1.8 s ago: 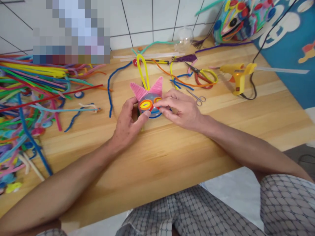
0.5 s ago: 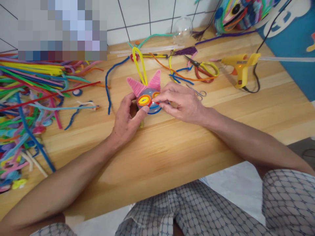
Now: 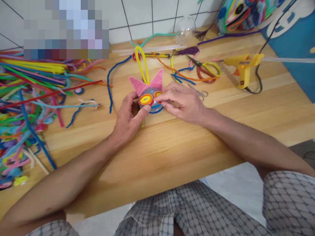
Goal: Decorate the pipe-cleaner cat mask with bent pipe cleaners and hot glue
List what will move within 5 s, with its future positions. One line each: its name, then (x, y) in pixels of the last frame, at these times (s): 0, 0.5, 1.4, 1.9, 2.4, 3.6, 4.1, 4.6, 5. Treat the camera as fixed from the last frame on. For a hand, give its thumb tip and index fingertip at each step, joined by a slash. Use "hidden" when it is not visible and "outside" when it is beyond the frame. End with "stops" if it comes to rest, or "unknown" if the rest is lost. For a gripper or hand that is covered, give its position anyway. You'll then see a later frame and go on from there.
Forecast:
short red pipe cleaner piece: (153, 102) (152, 102) (153, 102) (154, 102) (154, 103) (159, 117) (162, 114) (157, 116) (160, 124)
right hand: (162, 101)/(154, 103) (162, 102)/(154, 103) (162, 103)/(153, 102) (162, 103)/(154, 102) (162, 105)/(154, 103) (163, 114)/(154, 119) (161, 115)/(158, 114) (160, 125)/(154, 114) (159, 131)/(155, 119)

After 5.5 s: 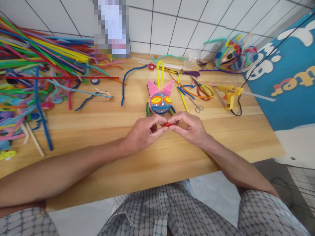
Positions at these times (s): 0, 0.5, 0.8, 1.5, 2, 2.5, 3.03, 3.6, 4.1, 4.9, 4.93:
short red pipe cleaner piece: (168, 125) (168, 125) (168, 126) (172, 130) (171, 132) (168, 129) stops
left hand: (164, 128)/(166, 125) (163, 127)/(165, 130) (168, 132)/(166, 139) (175, 136)/(168, 140) (171, 136)/(167, 138) (166, 131)/(165, 135) (168, 133)/(167, 138) (169, 134)/(166, 141) (164, 133)/(163, 138) stops
right hand: (167, 127)/(167, 124) (166, 128)/(167, 127) (168, 132)/(164, 125) (169, 136)/(169, 131) (171, 134)/(170, 131) (167, 133)/(168, 131) (168, 131)/(169, 130) (168, 132)/(169, 132) (170, 128)/(171, 128) (172, 128)/(173, 130) (172, 126)/(174, 128)

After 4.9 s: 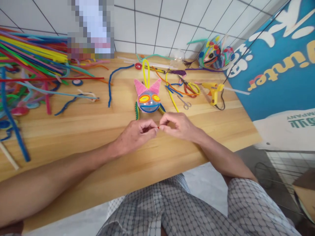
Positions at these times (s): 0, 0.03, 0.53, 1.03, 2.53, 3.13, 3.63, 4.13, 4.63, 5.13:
short red pipe cleaner piece: (158, 127) (159, 127) (158, 123) (158, 122) (178, 126) (179, 127) (180, 127) (177, 124) stops
scissors with red and yellow handles: (190, 88) (190, 88) (189, 86) (204, 74) (189, 136) (188, 137) (188, 138) (197, 117) (193, 96) (195, 97)
left hand: (156, 131)/(155, 135) (156, 131)/(155, 135) (157, 128)/(155, 131) (157, 127)/(155, 130) (176, 130)/(177, 130) (176, 131)/(179, 133) (178, 131)/(179, 134) (180, 127)/(175, 129) (181, 128)/(174, 127) (182, 123)/(172, 127)
right hand: (162, 125)/(163, 127) (162, 124)/(164, 125) (191, 87)/(190, 83) (199, 76)/(203, 59) (177, 143)/(179, 133) (175, 143)/(176, 134) (176, 142)/(177, 136) (185, 116)/(187, 115) (194, 99)/(195, 88) (174, 121)/(174, 122)

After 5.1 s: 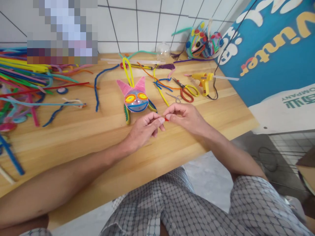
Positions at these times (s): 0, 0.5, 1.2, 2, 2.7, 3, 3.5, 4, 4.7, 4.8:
short red pipe cleaner piece: (166, 119) (160, 114) (147, 115) (147, 118) (143, 103) (140, 101) (137, 105) (137, 103) stops
left hand: (170, 119)/(162, 124) (165, 109)/(158, 118) (148, 118)/(145, 120) (150, 117)/(145, 124) (127, 102)/(125, 106) (135, 108)/(120, 90) (140, 110)/(134, 104) (137, 106)/(135, 108) (140, 109)/(124, 89) (140, 109)/(124, 89)
right hand: (162, 118)/(163, 119) (157, 115)/(158, 111) (150, 117)/(148, 112) (147, 120)/(147, 118) (144, 105)/(145, 104) (143, 102)/(142, 103) (139, 106)/(139, 106) (142, 104)/(139, 107) (142, 102)/(140, 103) (143, 102)/(140, 103)

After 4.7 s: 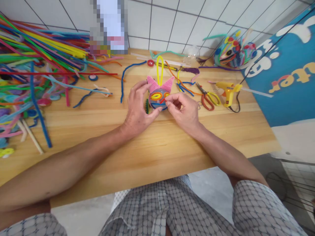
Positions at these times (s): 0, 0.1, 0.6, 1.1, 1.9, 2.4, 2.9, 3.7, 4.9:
left hand: (163, 108)/(152, 85) (163, 108)/(152, 86) (163, 106)/(161, 106) (161, 109)/(160, 107) (159, 105)/(149, 85) (161, 107)/(157, 105) (159, 107)/(158, 110) (158, 106)/(156, 112) (160, 103)/(149, 86)
right hand: (167, 102)/(164, 102) (167, 102)/(164, 102) (167, 105)/(163, 106) (168, 105)/(163, 106) (167, 101)/(164, 102) (166, 104)/(165, 103) (164, 107)/(163, 105) (162, 109)/(163, 104) (167, 101)/(163, 102)

